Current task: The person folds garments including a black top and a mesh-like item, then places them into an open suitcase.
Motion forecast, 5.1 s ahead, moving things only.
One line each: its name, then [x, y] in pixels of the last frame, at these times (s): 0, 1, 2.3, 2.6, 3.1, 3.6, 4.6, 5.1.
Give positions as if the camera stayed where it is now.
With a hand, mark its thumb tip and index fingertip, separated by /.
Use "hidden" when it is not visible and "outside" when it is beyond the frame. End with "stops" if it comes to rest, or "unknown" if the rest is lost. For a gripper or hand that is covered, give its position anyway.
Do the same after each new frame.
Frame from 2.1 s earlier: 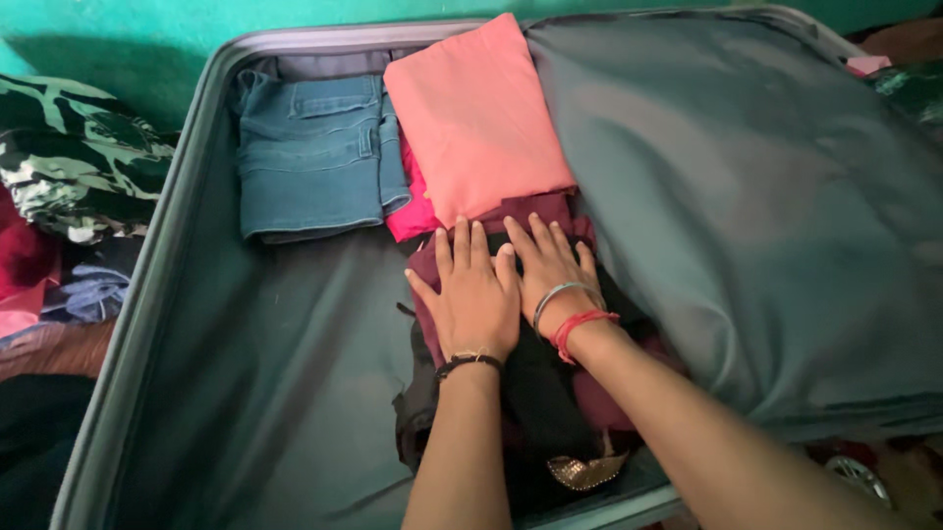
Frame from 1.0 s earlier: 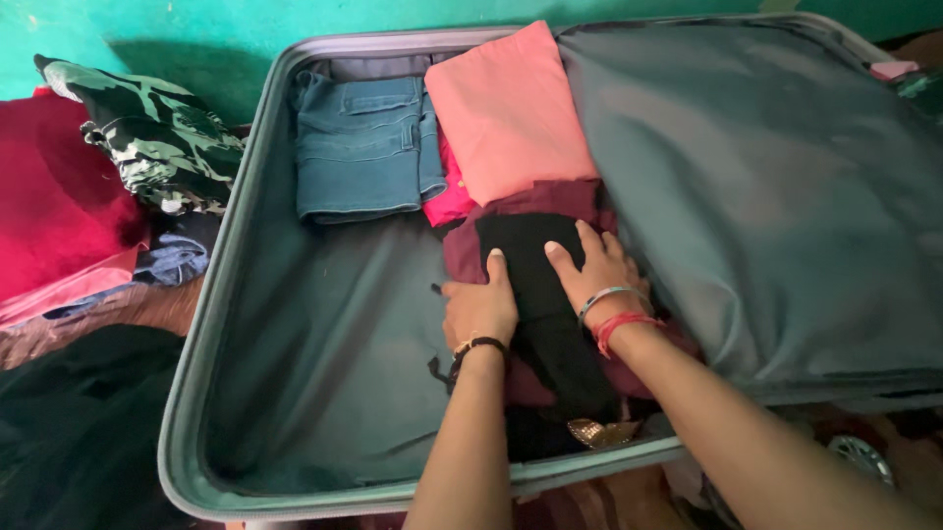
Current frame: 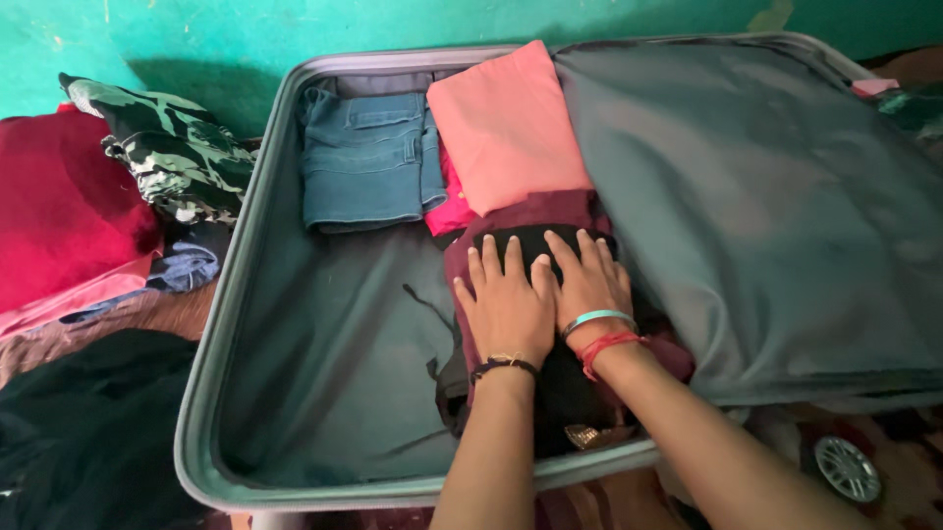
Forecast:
left hand: [543, 260]/[508, 233] [566, 270]/[536, 238] [550, 262]/[505, 226] [552, 252]/[517, 224] [542, 255]/[512, 228] [503, 263]/[442, 285] [490, 251]/[451, 248] [542, 264]/[504, 237]
right hand: [545, 269]/[552, 230] [546, 271]/[564, 230] [562, 250]/[572, 209] [557, 251]/[564, 211] [547, 255]/[558, 221] [569, 242]/[601, 230] [558, 233]/[579, 195] [542, 264]/[557, 228]

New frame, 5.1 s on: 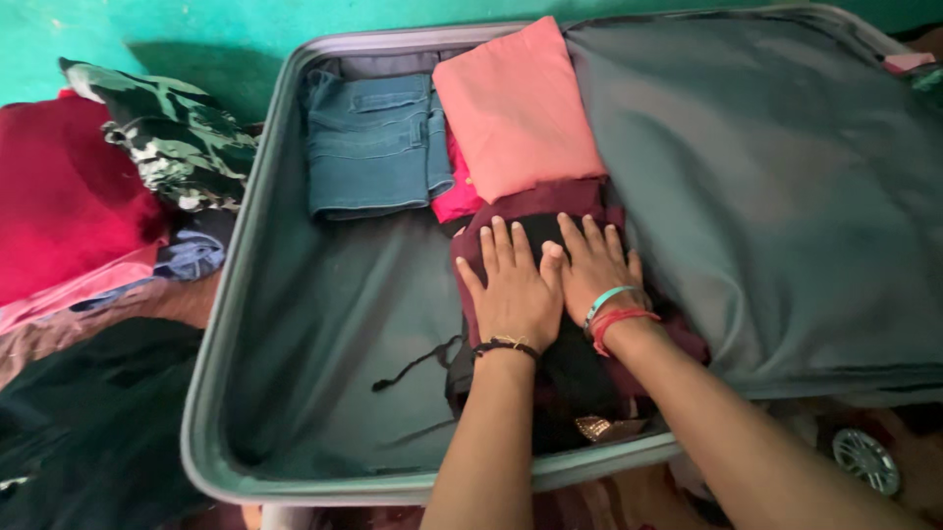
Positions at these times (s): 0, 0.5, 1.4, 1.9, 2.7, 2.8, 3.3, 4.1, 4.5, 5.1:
black sheer mesh scarf with white trim: [97, 424] [97, 424] [97, 424] [97, 424] [119, 407] [123, 408] [83, 400] outside [400, 191] [404, 239]
left hand: [552, 252]/[512, 224] [556, 256]/[513, 226] [593, 396]/[537, 265] [453, 259]/[412, 162] [137, 475]/[55, 421] [125, 479]/[76, 435] outside outside outside outside
right hand: [552, 251]/[567, 214] [550, 256]/[566, 218] [552, 300]/[574, 248] [428, 187]/[443, 140] [124, 480]/[68, 417] [140, 491]/[84, 426] [59, 422]/[39, 358] outside outside outside

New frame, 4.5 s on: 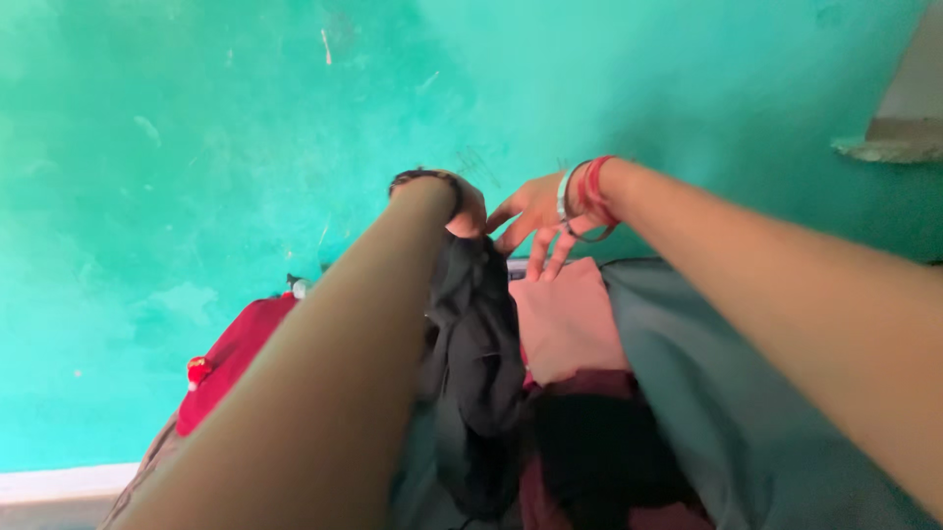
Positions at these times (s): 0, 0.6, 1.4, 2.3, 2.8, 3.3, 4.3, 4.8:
black sheer mesh scarf with white trim: [474, 375] [476, 412] [487, 422] [485, 415] [482, 419] [491, 410] stops
left hand: [488, 226]/[488, 207] [494, 244]/[500, 224] [529, 207]/[519, 209] [501, 161]/[502, 175] [530, 197]/[503, 179] [538, 167]/[537, 179] [510, 176]/[497, 178] [484, 186]/[470, 206]
right hand: [503, 248]/[488, 234] [502, 227]/[499, 232] [529, 217]/[530, 214] [540, 191]/[540, 196] [534, 143]/[536, 164] [525, 155]/[522, 153] [536, 186]/[545, 179] [564, 148]/[572, 156]

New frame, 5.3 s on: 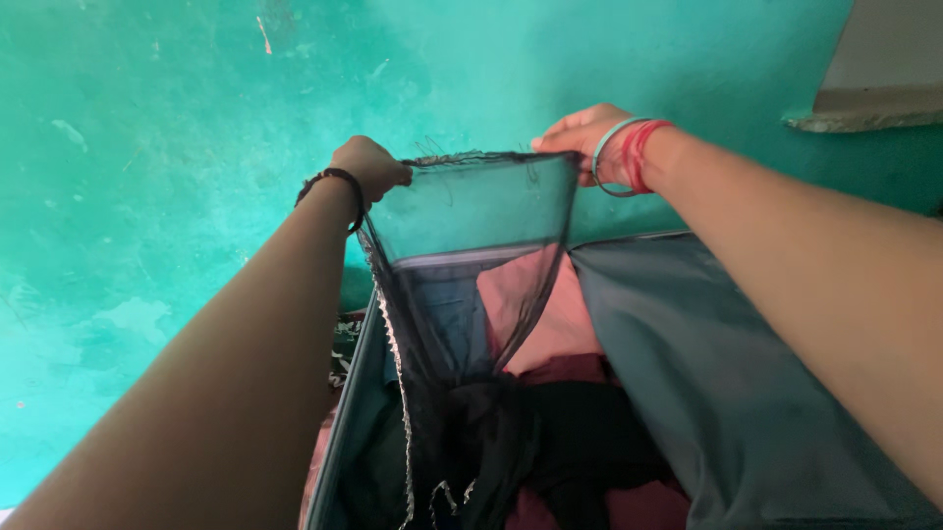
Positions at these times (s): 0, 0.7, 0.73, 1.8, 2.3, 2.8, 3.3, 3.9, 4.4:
black sheer mesh scarf with white trim: [457, 405] [463, 399] [461, 399] [468, 362] [461, 357] [473, 383] [467, 364] stops
left hand: [410, 176]/[393, 186] [474, 147]/[467, 159] [470, 149]/[461, 163] [496, 102]/[494, 127] [465, 171]/[446, 194] [435, 201]/[421, 218] [462, 121]/[461, 150] [379, 196]/[366, 196] [308, 180]/[311, 185]
right hand: [534, 143]/[542, 145] [494, 139]/[500, 145] [498, 139]/[505, 145] [522, 79]/[521, 107] [548, 77]/[554, 93] [636, 93]/[641, 108] [457, 133]/[476, 147] [563, 119]/[584, 128] [650, 99]/[644, 111]

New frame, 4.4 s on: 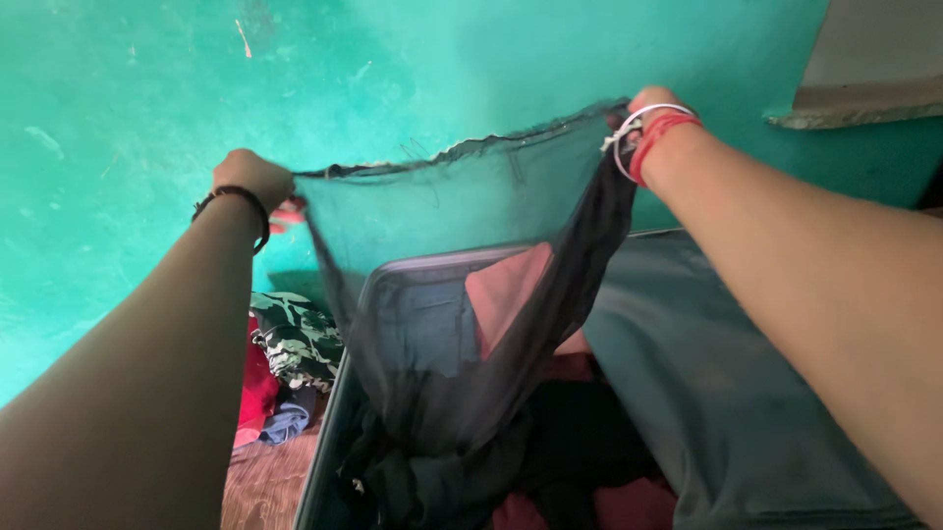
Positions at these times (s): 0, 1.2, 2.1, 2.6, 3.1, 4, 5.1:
black sheer mesh scarf with white trim: [457, 375] [460, 396] [466, 384] [473, 369] [473, 352] [472, 343] [482, 334]
left hand: [291, 188]/[294, 193] [455, 115]/[446, 138] [469, 101]/[458, 124] [396, 234]/[386, 246] [447, 115]/[438, 143] [443, 111]/[442, 127] [447, 112]/[442, 127]
right hand: [633, 102]/[627, 113] [471, 106]/[469, 110] [494, 89]/[496, 125] [622, 74]/[617, 95] [473, 122]/[488, 135] [483, 117]/[490, 121] [493, 84]/[509, 98]

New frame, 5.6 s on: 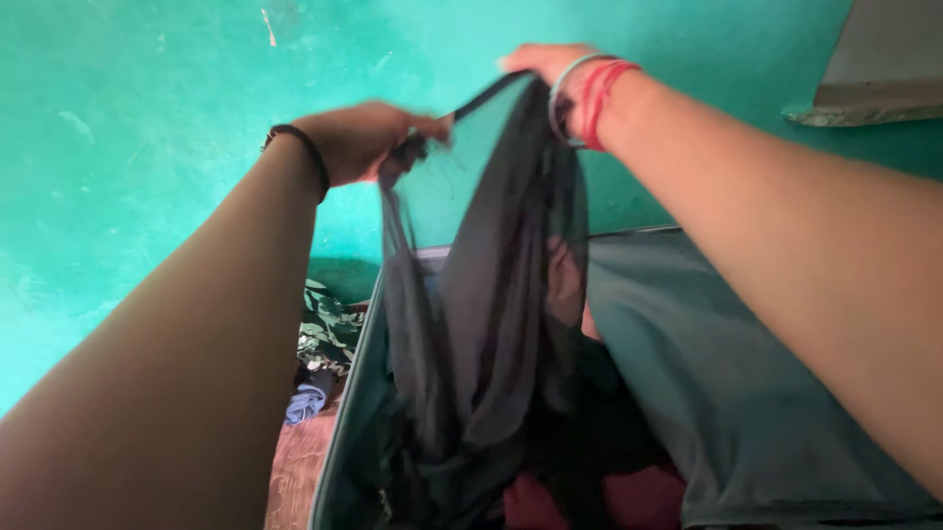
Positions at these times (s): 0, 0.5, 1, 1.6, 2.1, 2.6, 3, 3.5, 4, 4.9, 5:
black sheer mesh scarf with white trim: [483, 309] [493, 322] [498, 307] [501, 305] [514, 309] [505, 329] [498, 378] [513, 363] [511, 363] [511, 355] [509, 353]
left hand: [439, 135]/[435, 153] [432, 129]/[421, 146] [420, 196]/[422, 207] [469, 98]/[467, 118] [398, 177]/[389, 192] [287, 108]/[285, 120] [375, 152]/[375, 147] [523, 121]/[523, 126] [476, 118]/[460, 130] [519, 119]/[523, 119] [520, 113]/[517, 115]
right hand: [511, 64]/[515, 81] [543, 75]/[556, 92] [594, 54]/[597, 74] [489, 106]/[494, 114] [523, 109]/[543, 119] [507, 115]/[525, 117] [572, 126]/[556, 120] [505, 109]/[490, 99] [537, 100]/[544, 100] [515, 98]/[531, 105] [517, 94]/[533, 105]

